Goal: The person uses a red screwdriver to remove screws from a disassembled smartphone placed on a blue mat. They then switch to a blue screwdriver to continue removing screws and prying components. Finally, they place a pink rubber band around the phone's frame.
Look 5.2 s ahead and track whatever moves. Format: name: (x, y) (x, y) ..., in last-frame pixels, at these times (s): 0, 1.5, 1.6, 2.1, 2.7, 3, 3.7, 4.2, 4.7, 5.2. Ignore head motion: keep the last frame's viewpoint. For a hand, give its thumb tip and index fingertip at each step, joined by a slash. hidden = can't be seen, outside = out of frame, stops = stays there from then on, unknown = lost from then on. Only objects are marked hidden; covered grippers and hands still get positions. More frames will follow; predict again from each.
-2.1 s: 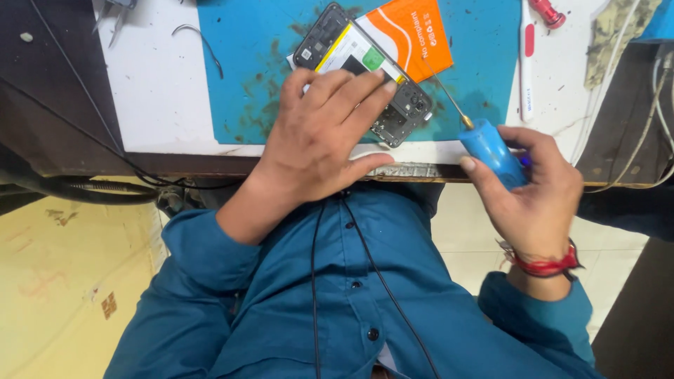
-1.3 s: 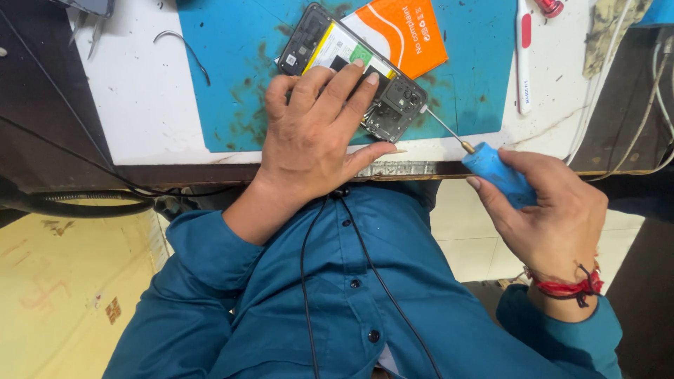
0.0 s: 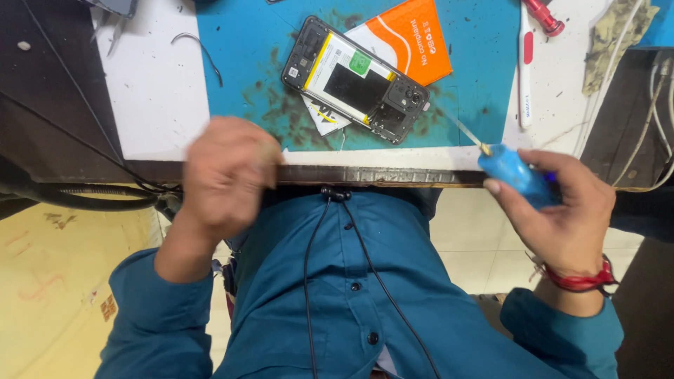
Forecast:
blue electric screwdriver-like tool: (514, 174) (499, 140) (501, 144) (502, 150) (492, 146) (486, 145) (476, 135) (469, 130) (467, 114) (451, 182)
left hand: (273, 157)/(268, 179) (387, 149)/(371, 87) (387, 148)/(373, 84) (386, 147)/(378, 85) (388, 147)/(379, 84) (388, 148)/(379, 85) (388, 147)/(379, 84) (387, 147)/(378, 84) (388, 147)/(379, 84) (344, 164)/(344, 153)
right hand: (488, 182)/(520, 159) (476, 144)/(509, 121) (478, 148)/(513, 121) (482, 152)/(512, 127) (476, 154)/(500, 125) (470, 152)/(495, 121) (459, 146)/(484, 112) (453, 143)/(476, 108) (449, 130)/(473, 93) (440, 202)/(452, 162)

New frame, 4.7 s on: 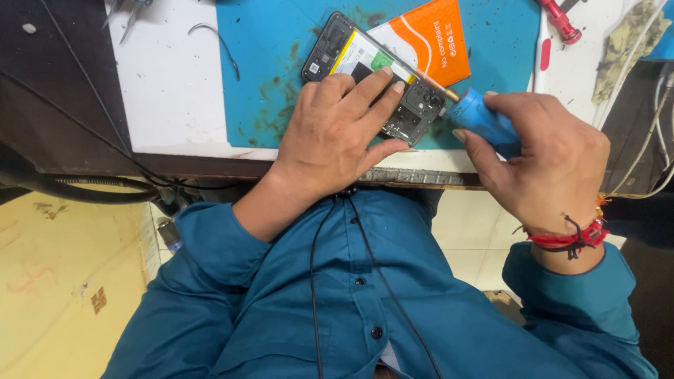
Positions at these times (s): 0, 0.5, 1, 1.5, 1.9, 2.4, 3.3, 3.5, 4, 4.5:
blue electric screwdriver-like tool: (482, 119) (463, 185) (450, 192) (494, 138) (491, 131) (471, 116) (450, 102) (445, 100) (438, 93) (434, 92)
left hand: (401, 149)/(396, 87) (360, 164)/(361, 153) (316, 155)/(316, 158) (364, 132)/(350, 105) (390, 136)/(381, 95) stops
right hand: (464, 133)/(491, 98) (451, 205)/(464, 165) (449, 219)/(458, 175) (472, 147)/(506, 116) (475, 142)/(498, 106) (462, 136)/(476, 93) (443, 119)/(456, 80) (440, 119)/(453, 79) (433, 112)/(445, 69) (428, 112)/(439, 69)

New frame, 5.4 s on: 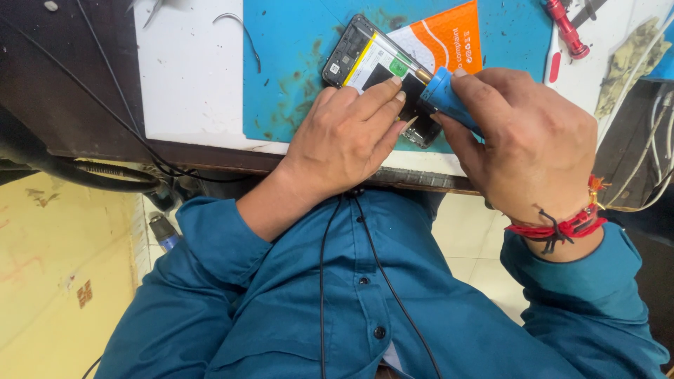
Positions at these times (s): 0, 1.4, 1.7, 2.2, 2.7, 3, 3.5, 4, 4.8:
blue electric screwdriver-like tool: (449, 99) (447, 95) (438, 102) (432, 103) (491, 127) (454, 194) (495, 198) (498, 189) (432, 158)
opened smartphone with exposed battery: (389, 82) (389, 82) (389, 82) (389, 82) (389, 82) (389, 82) (389, 82) (385, 88) (428, 59)
left hand: (402, 128)/(402, 97) (398, 127)/(401, 95) (397, 128)/(400, 94) (399, 127)/(402, 97) (391, 134)/(391, 102) (364, 177)/(368, 160) (277, 108)/(283, 118) (381, 128)/(391, 27) (384, 129)/(341, 31)
right hand: (446, 120)/(457, 78) (445, 119)/(452, 82) (443, 124)/(442, 92) (455, 121)/(434, 90) (474, 140)/(495, 106) (439, 212)/(462, 175) (477, 211)/(504, 181) (486, 194)/(511, 173) (415, 165)/(440, 139)

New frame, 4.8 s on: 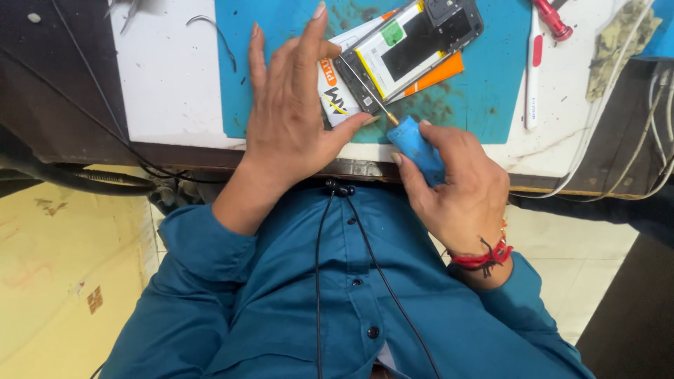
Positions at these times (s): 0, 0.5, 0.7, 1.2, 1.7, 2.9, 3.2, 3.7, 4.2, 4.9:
blue electric screwdriver-like tool: (417, 147) (418, 155) (415, 156) (422, 163) (430, 170) (423, 169) (431, 152) (421, 132) (422, 142) (419, 131)
left hand: (370, 121)/(314, 22) (367, 120)/(320, 20) (368, 120)/(323, 20) (366, 118)/(326, 20) (371, 117)/(326, 20) (371, 119)/(328, 13) (374, 120)/(320, 17) stops
right hand: (402, 156)/(424, 128) (403, 164)/(425, 137) (400, 166)/(422, 138) (406, 173)/(430, 145) (415, 181)/(438, 152) (412, 180)/(430, 151) (415, 159)/(440, 131) (414, 149)/(425, 111) (413, 155)/(426, 118) (416, 153)/(422, 112)

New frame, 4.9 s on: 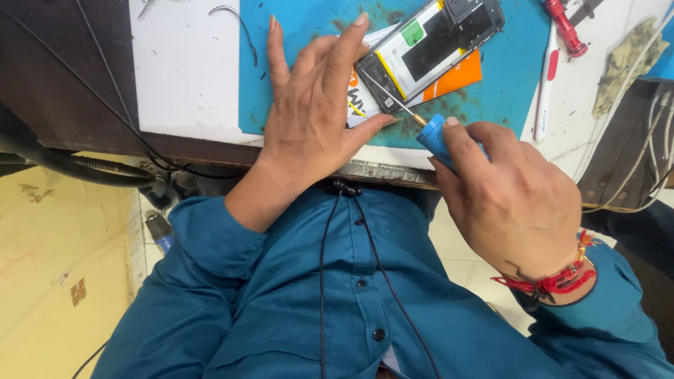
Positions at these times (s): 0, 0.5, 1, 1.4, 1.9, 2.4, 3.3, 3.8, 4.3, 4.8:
blue electric screwdriver-like tool: (443, 144) (444, 146) (448, 164) (466, 169) (464, 174) (475, 186) (448, 159) (459, 128) (504, 143) (501, 197)
opened smartphone with exposed battery: (430, 46) (430, 46) (430, 46) (430, 46) (430, 46) (430, 46) (430, 46) (423, 49) (382, 54) (384, 52)
left hand: (388, 124)/(352, 25) (390, 121)/(356, 29) (385, 122)/(356, 31) (389, 119)/(362, 32) (391, 122)/(363, 33) (390, 123)/(365, 35) (393, 124)/(357, 29) (390, 141)/(368, 63) (399, 156)/(403, 121) (409, 133)/(414, 100)
right hand: (438, 167)/(448, 126) (441, 172)/(446, 126) (444, 181)/(450, 146) (454, 181)/(471, 148) (453, 185)/(469, 153) (462, 198)/(481, 166) (434, 170)/(454, 140) (465, 113)/(459, 95) (476, 152)/(502, 127) (472, 200)/(508, 179)

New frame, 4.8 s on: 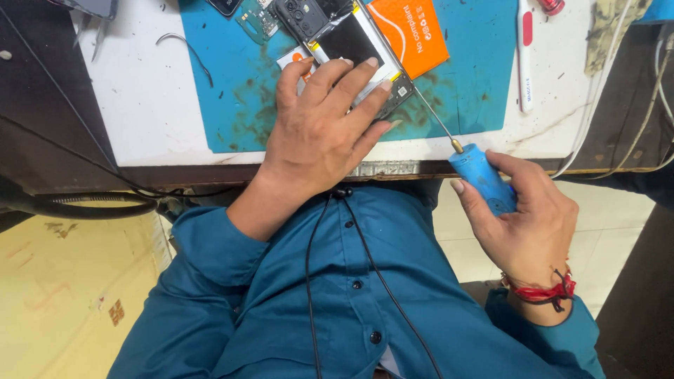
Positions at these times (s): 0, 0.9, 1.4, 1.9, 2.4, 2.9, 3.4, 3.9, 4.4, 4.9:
blue electric screwdriver-like tool: (481, 179) (449, 119) (425, 84) (409, 53) (354, 71) (545, 69) (600, 58) stops
opened smartphone with exposed battery: (345, 48) (345, 48) (345, 48) (345, 48) (345, 48) (345, 48) (327, 45) (338, 51) (358, 57) (366, 55)
flat orange and white packet: (368, 53) (368, 53) (368, 53) (368, 53) (368, 53) (368, 53) (350, 54) (356, 46) (360, 45) (365, 41)
left hand: (380, 126)/(378, 91) (383, 124)/(380, 88) (380, 126)/(378, 86) (376, 126)/(377, 88) (375, 124)/(375, 98) (376, 126)/(353, 74) (372, 126)/(389, 84) (342, 127)/(294, 55) (346, 110)/(315, 17) (333, 112)/(288, 37)
right hand: (459, 183)/(492, 156) (436, 133)/(457, 94) (411, 101)/(428, 59) (407, 84)/(416, 42) (379, 108)/(355, 53) (520, 80)/(561, 52) (452, 61)/(479, 43) (434, 86)/(455, 73) (427, 88)/(448, 74) (411, 104)/(445, 67)

